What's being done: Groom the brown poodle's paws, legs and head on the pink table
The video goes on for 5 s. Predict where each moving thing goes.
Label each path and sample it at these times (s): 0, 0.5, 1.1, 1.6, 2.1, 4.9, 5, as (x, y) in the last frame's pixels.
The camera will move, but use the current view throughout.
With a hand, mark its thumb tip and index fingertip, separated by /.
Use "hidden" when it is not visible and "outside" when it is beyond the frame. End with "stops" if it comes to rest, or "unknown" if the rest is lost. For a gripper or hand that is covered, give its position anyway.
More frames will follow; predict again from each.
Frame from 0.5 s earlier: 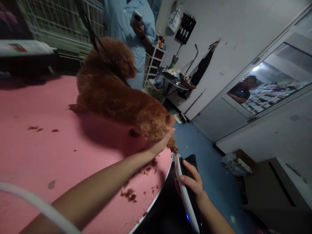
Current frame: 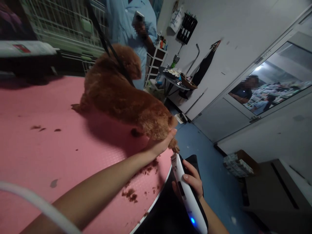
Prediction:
white cordless pet trimmer: (188, 194) (180, 194) (177, 184) (172, 185) (170, 184) (200, 192) (196, 178)
right hand: (178, 181)/(184, 177) (179, 180)/(175, 180) (176, 176)/(172, 176) (173, 176)/(169, 176) (172, 173)/(167, 173) (198, 196)/(198, 170) (191, 182)/(183, 167)

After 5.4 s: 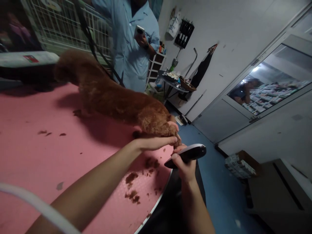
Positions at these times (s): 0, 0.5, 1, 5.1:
white cordless pet trimmer: (186, 155) (197, 184) (186, 188) (192, 184)
left hand: (179, 139)/(179, 136) (180, 138)/(178, 143) (181, 136)/(180, 140) unknown
right hand: (172, 154)/(174, 153) (188, 180)/(189, 164) (173, 181)/(184, 167) (178, 179)/(192, 168)

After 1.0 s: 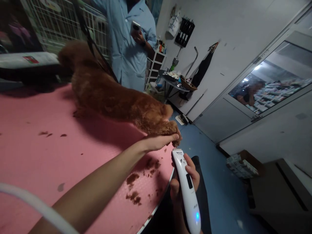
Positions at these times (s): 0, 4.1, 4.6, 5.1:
white cordless pet trimmer: (187, 189) (192, 185) (187, 185) (184, 189)
brown poodle: (116, 100) hidden hidden (127, 104)
right hand: (173, 182)/(185, 168) (178, 180)/(193, 168) (173, 181)/(192, 168) (180, 173)/(180, 171)

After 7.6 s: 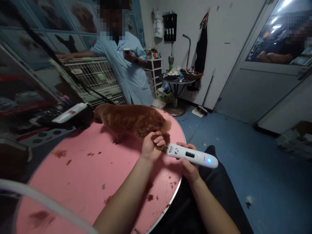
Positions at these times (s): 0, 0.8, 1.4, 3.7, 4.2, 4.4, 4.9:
white cordless pet trimmer: (192, 155) (185, 147) (188, 154) (161, 152) (198, 168) (193, 196) (191, 170)
brown poodle: (132, 120) (137, 119) (131, 118) (130, 119) (131, 120) (130, 120) (125, 118)
left hand: (158, 133)/(154, 134) (159, 136)/(156, 137) (154, 134)/(151, 132) (149, 133)/(151, 133) (150, 131)/(157, 136) (150, 131)/(156, 138) (158, 131)/(158, 136)
right hand: (182, 158)/(185, 148) (178, 146)/(177, 145) (174, 154)/(179, 146) (159, 150)/(157, 154) (188, 169)/(189, 159) (175, 188)/(182, 176) (179, 174)/(182, 159)

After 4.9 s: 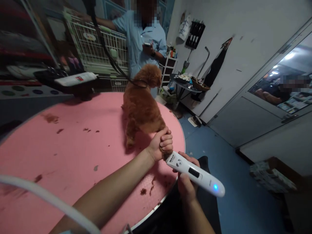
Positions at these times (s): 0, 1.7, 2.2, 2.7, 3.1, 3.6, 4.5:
white cordless pet trimmer: (195, 174) (175, 192) (171, 196) (191, 186) (190, 166) (191, 163) (192, 166)
brown poodle: (141, 106) (141, 105) (142, 105) (143, 103) (141, 102) (150, 106) (151, 105)
right hand: (182, 175)/(187, 161) (164, 181)/(175, 172) (165, 181)/(170, 176) (175, 179)/(185, 169) (184, 168)/(185, 157) (189, 162)/(185, 155) (187, 162)/(186, 158)

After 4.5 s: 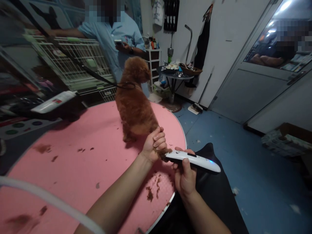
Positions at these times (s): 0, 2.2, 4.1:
white cordless pet trimmer: (193, 160) (175, 144) (171, 139)
brown poodle: (135, 107) (127, 112) hidden
left hand: (159, 129)/(161, 130) (139, 134)/(138, 134) unknown
right hand: (186, 158)/(186, 152) (166, 144)/(168, 140) (163, 138)/(163, 137)

